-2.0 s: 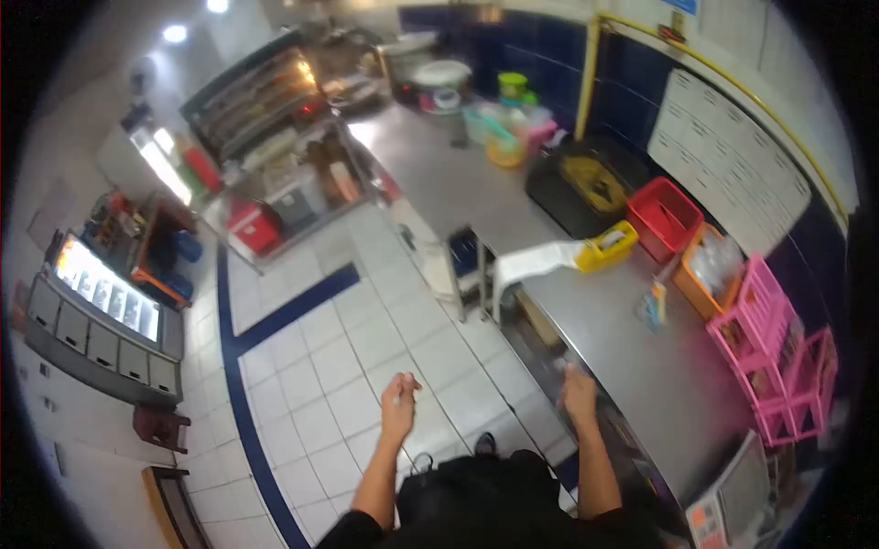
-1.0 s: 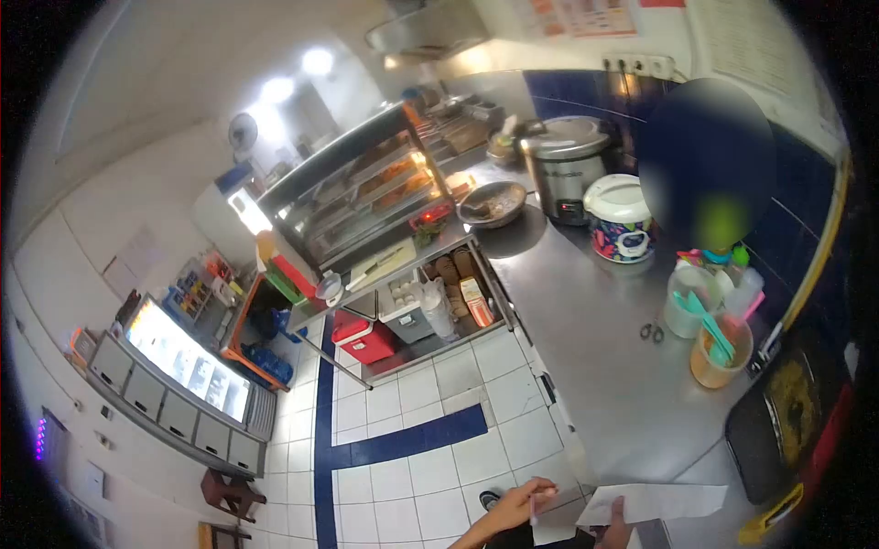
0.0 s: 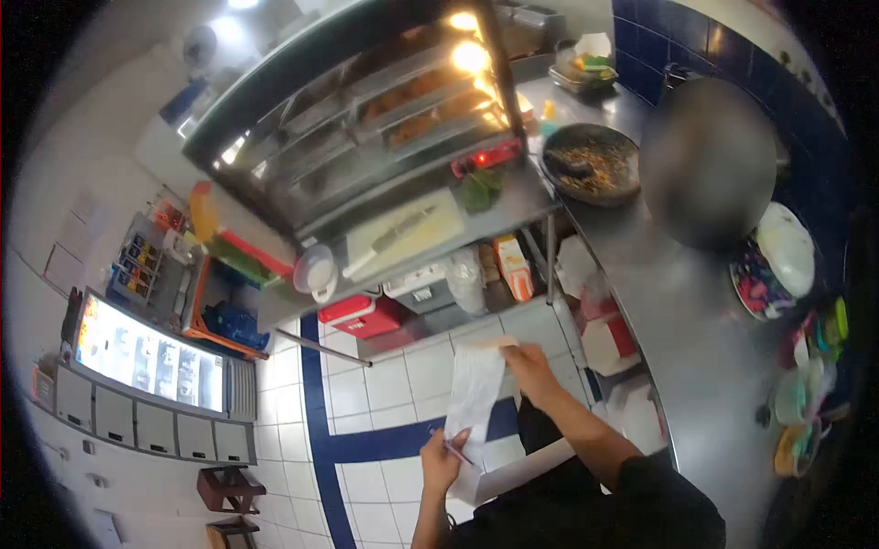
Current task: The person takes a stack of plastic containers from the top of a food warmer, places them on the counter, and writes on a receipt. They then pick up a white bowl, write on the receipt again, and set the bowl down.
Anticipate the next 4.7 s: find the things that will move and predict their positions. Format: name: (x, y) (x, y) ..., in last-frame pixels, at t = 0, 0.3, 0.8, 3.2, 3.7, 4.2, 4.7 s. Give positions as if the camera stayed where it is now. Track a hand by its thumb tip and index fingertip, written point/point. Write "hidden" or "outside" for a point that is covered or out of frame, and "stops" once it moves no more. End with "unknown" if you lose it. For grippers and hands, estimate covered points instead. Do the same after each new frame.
long white paper receipt: (472, 405) (367, 398) (362, 362) hidden hidden (263, 258) (244, 276)
red and clear pen: (457, 453) (381, 455) (381, 419) hidden hidden hidden (266, 319)
stack of clear plastic containers: hidden hidden hidden (237, 89) (220, 97) (201, 107) (205, 100)
green cloth: (479, 189) (480, 183) (486, 217) hidden hidden hidden hidden
left hand: (461, 437)/(455, 437) (381, 446)/(384, 443) (380, 409)/(385, 415) unknown
right hand: (500, 346)/(490, 349) (475, 196)/(483, 185) (488, 231)/(476, 216) unknown

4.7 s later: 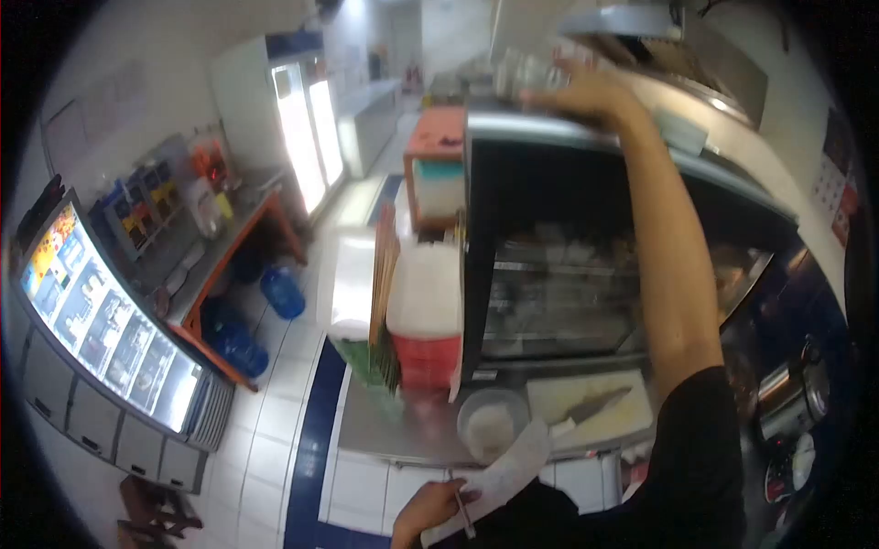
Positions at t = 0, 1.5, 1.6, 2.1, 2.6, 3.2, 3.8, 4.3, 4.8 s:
long white paper receipt: (501, 478) (449, 325) (436, 300) (536, 352) (530, 421) (719, 436) (766, 443) (777, 443) (776, 460)
red and clear pen: (463, 512) hidden hidden (492, 460) (510, 496) (686, 479) (754, 454) (766, 466) (766, 475)
stack of clear plastic containers: (529, 75) (509, 89) (493, 84) (641, 119) (726, 87) (709, 485) (761, 470) (773, 477) (773, 486)
left hand: (478, 494)/(463, 493) (416, 164)/(404, 158) (402, 154)/(403, 155) (516, 391)/(488, 393) (522, 463)/(507, 461) (719, 436)/(712, 434) (761, 448)/(752, 451) (770, 457)/(764, 459) (771, 468)/(765, 471)
right hand: (528, 101)/(565, 56) (576, 117)/(580, 43) (575, 100)/(572, 38) (679, 143)/(710, 113) (717, 154)/(753, 135) (722, 489)/(733, 477) (776, 472)/(768, 469) (780, 476)/(782, 469) (779, 488)/(779, 480)

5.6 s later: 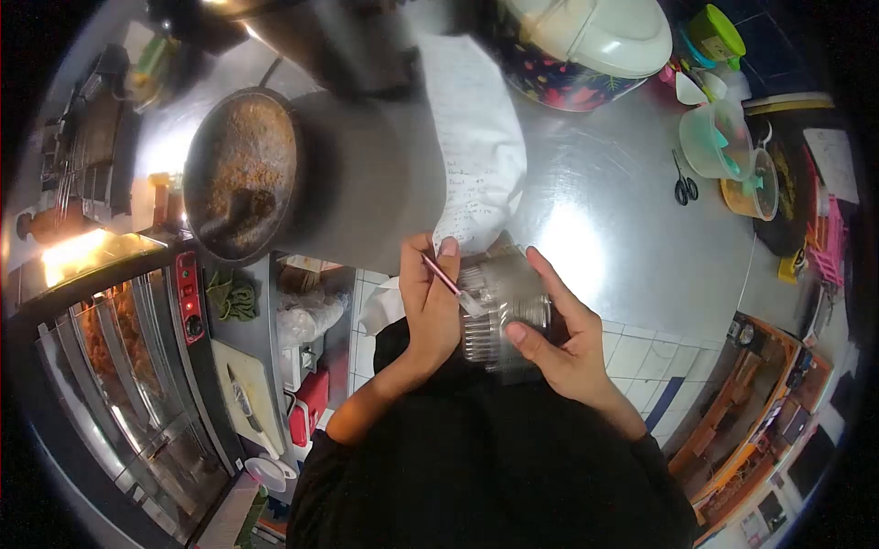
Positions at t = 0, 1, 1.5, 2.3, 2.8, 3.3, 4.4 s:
long white paper receipt: (478, 151) (462, 155) (457, 155) (455, 155) (452, 127) (362, 312) (418, 249)
red and clear pen: (448, 280) (436, 289) (429, 292) (428, 289) hidden hidden (402, 339)
stack of clear plastic containers: (503, 305) (494, 308) (490, 309) (489, 308) (500, 313) (535, 353) (517, 296)
left hand: (449, 242)/(449, 240) (440, 246)/(441, 243) (437, 249)/(437, 246) (439, 246)/(437, 244) (445, 209)/(429, 175) (617, 128)/(575, 90) (407, 311)/(403, 324)
right hand: (509, 333)/(528, 254) (500, 340)/(513, 257) (498, 344)/(510, 262) (499, 339)/(509, 261) (525, 310)/(541, 239) (536, 304)/(549, 241) (521, 342)/(534, 261)

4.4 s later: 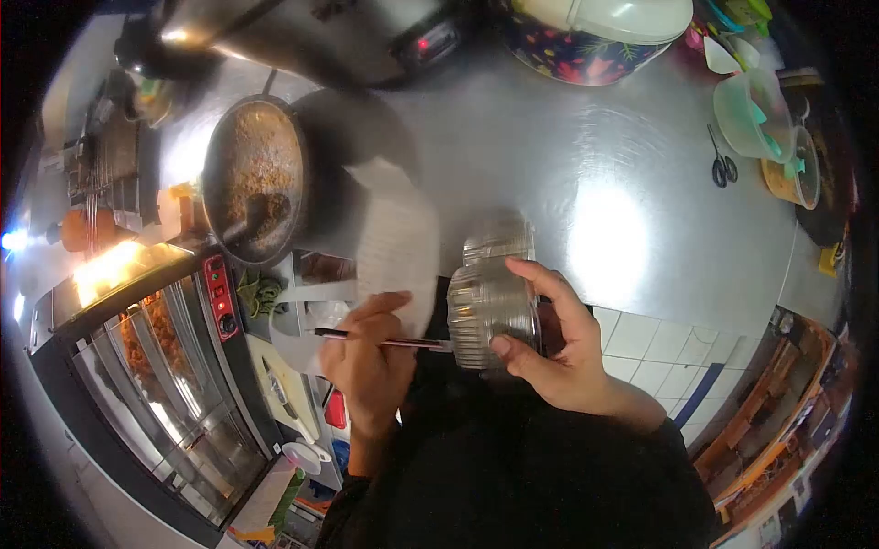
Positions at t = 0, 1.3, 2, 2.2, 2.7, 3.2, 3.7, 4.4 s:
long white paper receipt: (398, 254) (470, 214) (476, 218) stops
red and clear pen: (385, 339) (436, 351) (436, 347) stops
left hand: (391, 313)/(385, 325) (482, 336)/(422, 316) (481, 331)/(422, 309) (484, 329)/(424, 306) stops

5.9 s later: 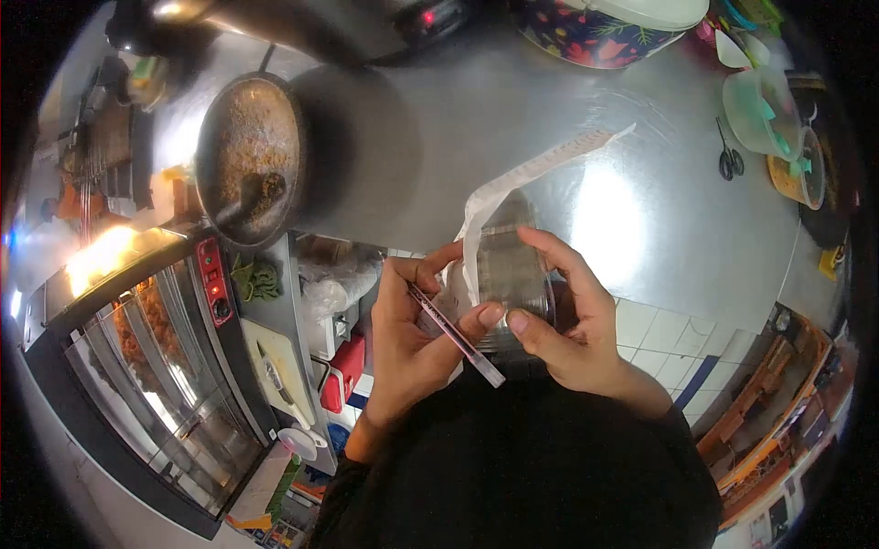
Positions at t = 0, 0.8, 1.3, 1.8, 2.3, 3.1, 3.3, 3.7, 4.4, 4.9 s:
long white paper receipt: (490, 194) (491, 195) (493, 188) (496, 193) (498, 191) (500, 189) (499, 190) (498, 189) (496, 191) (494, 175)

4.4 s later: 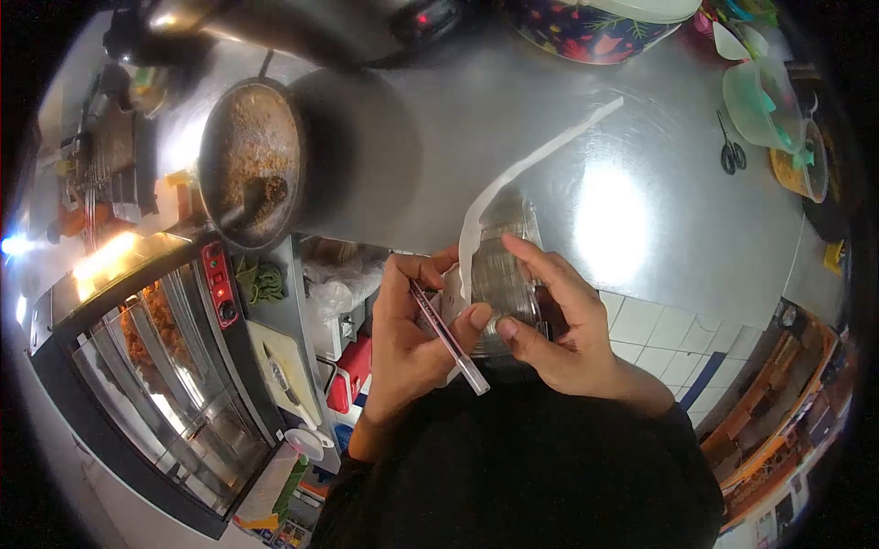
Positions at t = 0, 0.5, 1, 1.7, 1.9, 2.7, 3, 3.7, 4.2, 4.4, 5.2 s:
long white paper receipt: (490, 191) (488, 174) (492, 199) (491, 197) (491, 197) (492, 199) (491, 200) (486, 197) (476, 202) stops

